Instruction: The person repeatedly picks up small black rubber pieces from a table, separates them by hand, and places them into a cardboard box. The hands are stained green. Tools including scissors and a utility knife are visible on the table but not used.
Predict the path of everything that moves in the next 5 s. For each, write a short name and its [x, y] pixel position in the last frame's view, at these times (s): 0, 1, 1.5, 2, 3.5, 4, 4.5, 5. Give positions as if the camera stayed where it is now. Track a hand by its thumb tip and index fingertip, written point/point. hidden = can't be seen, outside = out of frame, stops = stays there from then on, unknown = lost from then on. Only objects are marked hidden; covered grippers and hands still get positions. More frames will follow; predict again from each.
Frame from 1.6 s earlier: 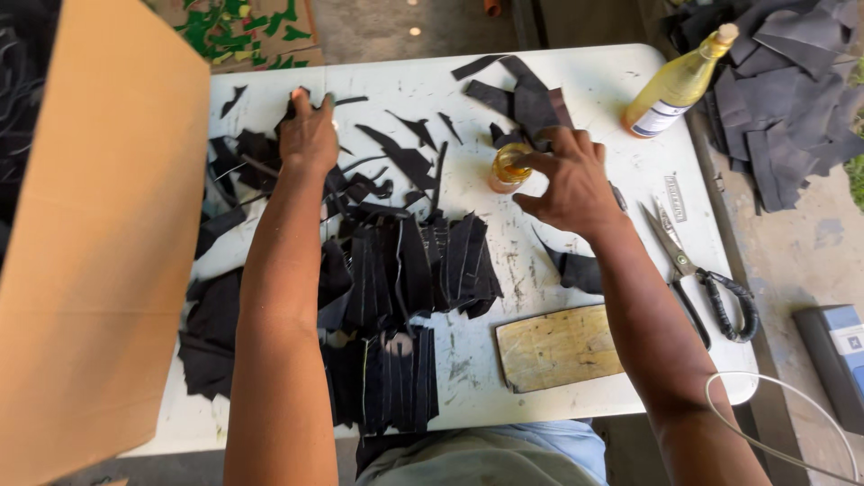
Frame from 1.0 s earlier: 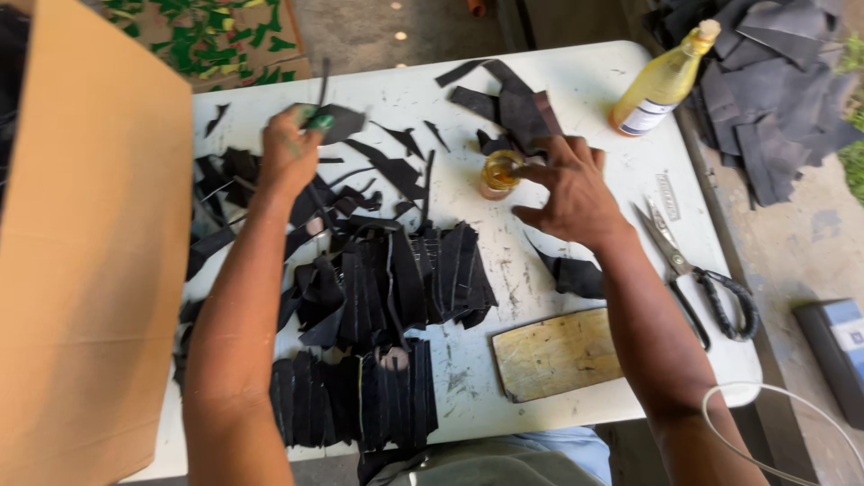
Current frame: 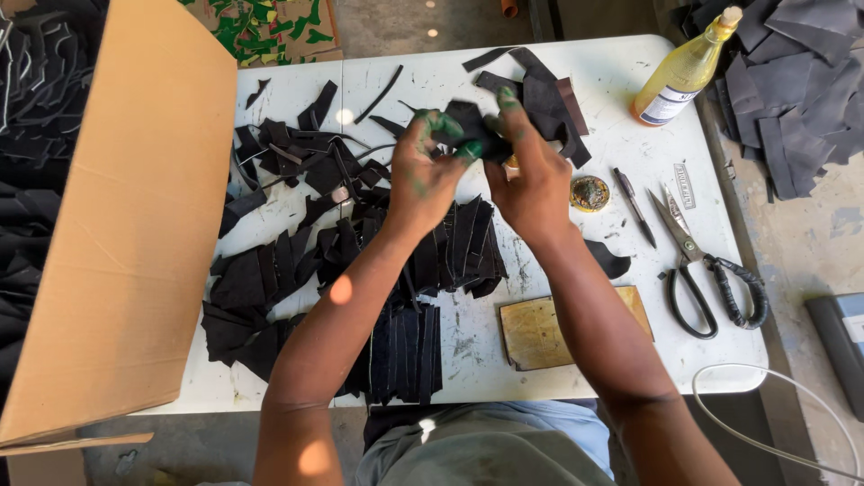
tapered black rubber piece: [471, 131] [449, 178] [471, 235] [471, 236] [471, 226] [470, 227] [467, 216] [465, 215]
left hand: [479, 150]/[463, 128] [451, 182]/[448, 152] [468, 228]/[473, 194] [466, 226]/[470, 191] [462, 267]/[478, 198] [463, 264]/[479, 192] [469, 274]/[467, 171] [475, 268]/[462, 167]
right hand: [490, 157]/[509, 97] [542, 251]/[562, 205] [514, 277]/[511, 211] [506, 281]/[497, 229] [505, 320]/[504, 246] [499, 327]/[493, 262] [498, 323]/[495, 264] [502, 315]/[503, 269]

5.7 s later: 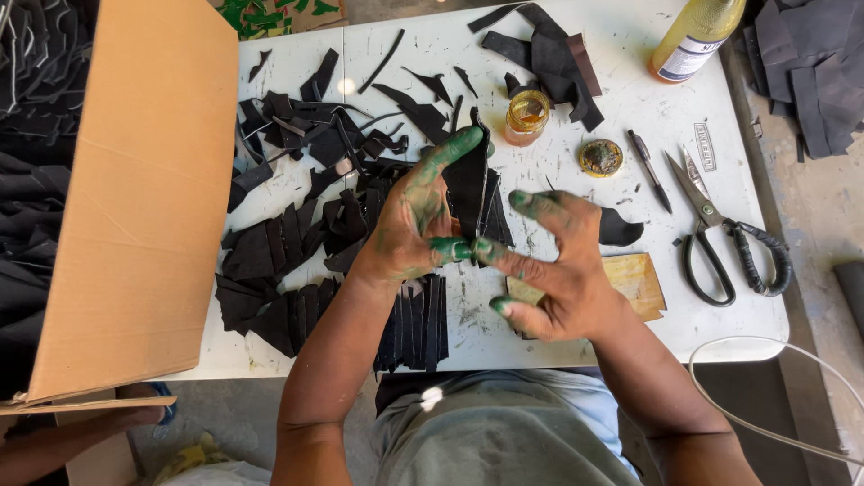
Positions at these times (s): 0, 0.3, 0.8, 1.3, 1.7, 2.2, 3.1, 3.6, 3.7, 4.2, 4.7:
tapered black rubber piece: [467, 182] [453, 190] [351, 195] [330, 191] [351, 203] hidden hidden hidden hidden hidden hidden
left hand: [465, 250]/[471, 136] [458, 233]/[455, 163] [346, 190]/[339, 175] [323, 193]/[316, 184] [333, 218]/[339, 201] [336, 155]/[350, 117] [274, 78]/[269, 64] [263, 92]/[261, 58] [262, 106]/[251, 81] [287, 102]/[266, 96] [274, 110]/[268, 106]
right hand: [497, 302]/[485, 243] [562, 228]/[559, 174] [557, 233]/[559, 187] [546, 229]/[546, 188] [537, 228]/[543, 186] [546, 166]/[554, 117] [548, 172]/[560, 137] [541, 178]/[550, 139] [540, 177]/[551, 139] [527, 147]/[528, 100] [527, 149]/[532, 116]

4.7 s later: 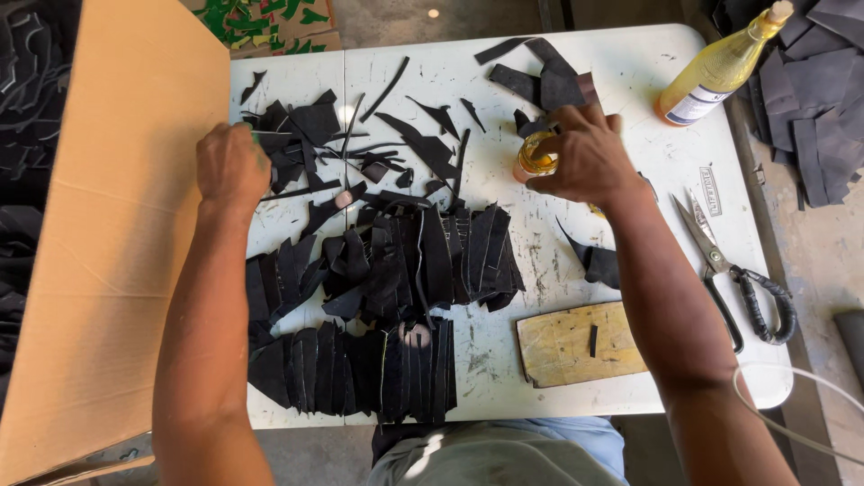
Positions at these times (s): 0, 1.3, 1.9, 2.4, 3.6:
long white-edged black rubber piece: [257, 139] [430, 294] [432, 296] [440, 298] [440, 251]
left hand: [253, 136]/[247, 132] [433, 311]/[439, 239] [432, 309]/[444, 234] [441, 316]/[451, 241] [443, 290]/[431, 234]
right hand: [530, 191]/[536, 157] [509, 329]/[483, 247] [500, 334]/[487, 269] [495, 308]/[497, 251] [507, 365]/[469, 285]

